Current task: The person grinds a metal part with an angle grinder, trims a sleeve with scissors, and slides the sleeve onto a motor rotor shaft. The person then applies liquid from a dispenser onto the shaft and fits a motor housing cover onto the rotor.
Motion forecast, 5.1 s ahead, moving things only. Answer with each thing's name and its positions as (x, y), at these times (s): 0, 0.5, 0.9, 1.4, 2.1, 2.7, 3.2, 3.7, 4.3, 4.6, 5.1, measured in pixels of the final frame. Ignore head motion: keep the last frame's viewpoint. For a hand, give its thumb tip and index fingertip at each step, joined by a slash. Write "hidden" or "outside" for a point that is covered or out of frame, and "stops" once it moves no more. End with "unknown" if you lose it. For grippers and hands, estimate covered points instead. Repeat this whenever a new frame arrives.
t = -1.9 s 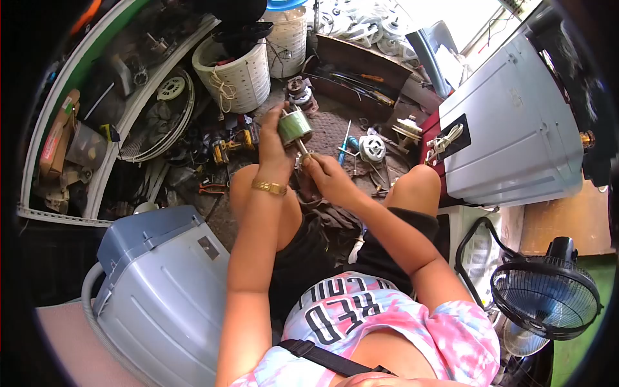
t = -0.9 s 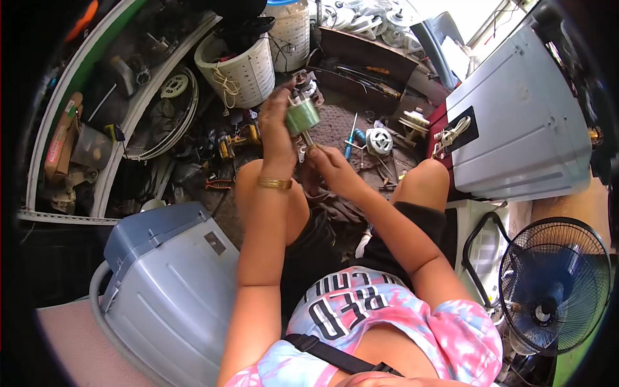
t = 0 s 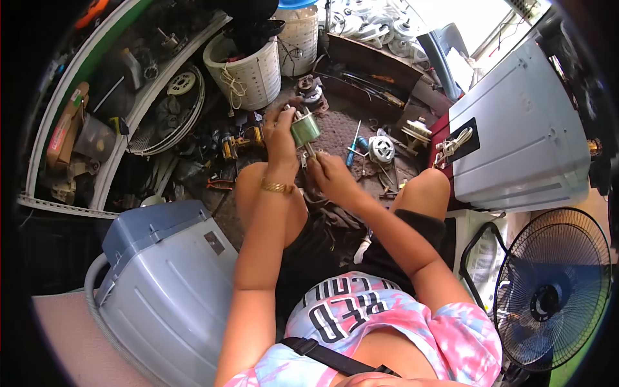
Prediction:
left hand: (285, 105)/(297, 93) (287, 102)/(298, 95) (287, 103)/(305, 95) (283, 102)/(300, 95) (285, 99)/(300, 92) (288, 100)/(298, 95) (282, 97)/(291, 90) (285, 101)/(300, 95) (278, 99)/(287, 83) (285, 102)/(289, 89) (286, 104)/(291, 87)

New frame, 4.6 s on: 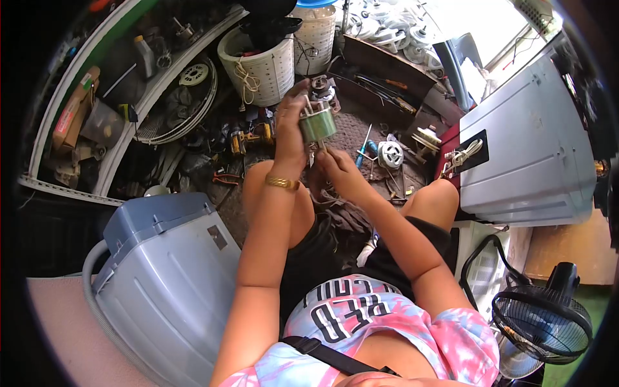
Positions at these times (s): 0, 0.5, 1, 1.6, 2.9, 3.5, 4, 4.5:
left hand: (301, 101)/(306, 88) (303, 103)/(308, 86) (300, 101)/(306, 87) (294, 103)/(295, 95) (295, 102)/(295, 91) (298, 102)/(298, 90) (301, 99)/(302, 82) (308, 99)/(318, 79)
right hand: (318, 154)/(319, 166) (320, 159)/(316, 172) (321, 159)/(318, 173) (318, 156)/(310, 167) (321, 165)/(320, 178) (321, 165)/(319, 180) (322, 164)/(319, 175) (325, 167)/(320, 185)

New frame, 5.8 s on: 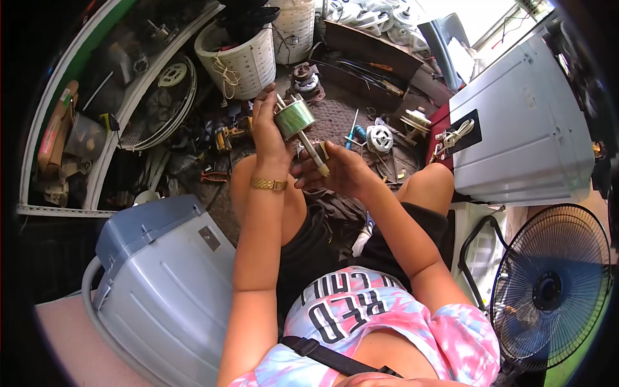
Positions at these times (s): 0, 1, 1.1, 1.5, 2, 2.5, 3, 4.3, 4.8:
green motor rotor with shaft: (295, 119) (254, 122) (257, 119) (264, 117) (273, 117) (275, 148) (317, 192) (304, 175) (298, 173)
small yellowish sleeve: (324, 170) (305, 136) (307, 134) (308, 134) (290, 130) hidden hidden hidden hidden
brown cleaning rag: (337, 203) (337, 203) (337, 203) (337, 203) (337, 203) (333, 208) (333, 205) (325, 191) (334, 213)
left hand: (267, 94)/(275, 84) (224, 112)/(237, 112) (225, 110)/(239, 110) (233, 107)/(245, 106) (240, 106)/(247, 103) (253, 130)/(258, 135) (299, 179)/(303, 181) (281, 163)/(284, 162) (277, 159)/(281, 161)
right hand: (329, 139)/(301, 156) (329, 118)/(333, 107) (327, 112)/(328, 102) (309, 145)/(312, 135) (305, 125)/(302, 120) (344, 207)/(344, 198) (334, 218)/(334, 208) (315, 191)/(319, 183) (331, 213)/(327, 195)

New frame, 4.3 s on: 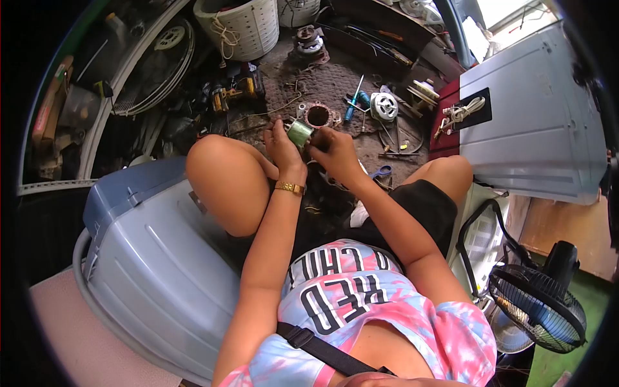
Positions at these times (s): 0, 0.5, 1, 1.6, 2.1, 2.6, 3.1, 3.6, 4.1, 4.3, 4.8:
green motor rotor with shaft: (300, 134) (292, 132) (289, 111) (268, 46) (259, 125) (254, 118) (268, 102) (294, 95) stops
brown cleaning rag: (323, 155) (331, 178) (332, 172) stops
black oil dispenser bottle: hidden hidden hidden hidden hidden hidden (281, 22) (304, 36) (303, 38) (311, 36) (305, 34)
left hand: (275, 120)/(279, 120) (271, 116)/(275, 118) (273, 95)/(271, 94) (263, 44)/(271, 38) (245, 123)/(259, 124) (246, 117)/(249, 117) (272, 104)/(264, 100) (299, 100)/(287, 92) (302, 98)/(288, 90) stops
right hand: (310, 151)/(314, 143) (326, 175)/(322, 155) (312, 134)/(313, 123) (293, 47)/(296, 34) (255, 69)/(252, 67) (236, 70)/(232, 69) (323, 67)/(320, 54) (335, 91)/(334, 77) stops

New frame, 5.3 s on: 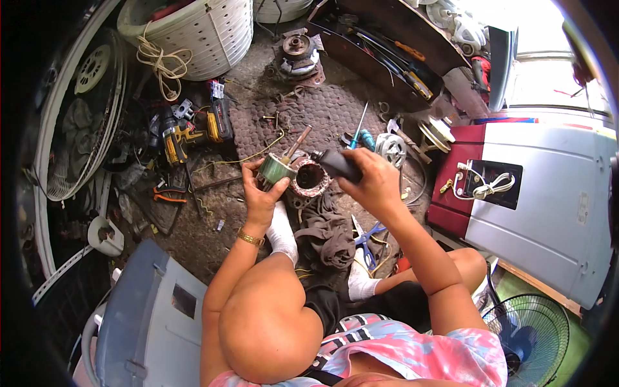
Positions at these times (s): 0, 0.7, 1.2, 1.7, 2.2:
green motor rotor with shaft: (277, 171) (266, 167) (279, 171) (295, 174) (295, 176)
small yellowish sleeve: (286, 160) (277, 155) (294, 160) (310, 166) (311, 166)
black oil dispenser bottle: (339, 164) (334, 125) (317, 114) stops
silver motor housing cover: (391, 150) (391, 150) (390, 145) (364, 144) (344, 150)
left hand: (288, 179)/(265, 162) (273, 177)/(256, 158) (292, 186)/(267, 157) (303, 194)/(279, 161) (304, 196)/(279, 163)
right hand: (343, 177)/(349, 154) (330, 134)/(338, 118) (373, 152)/(412, 141) (400, 151)/(363, 126) (374, 156)/(339, 129)

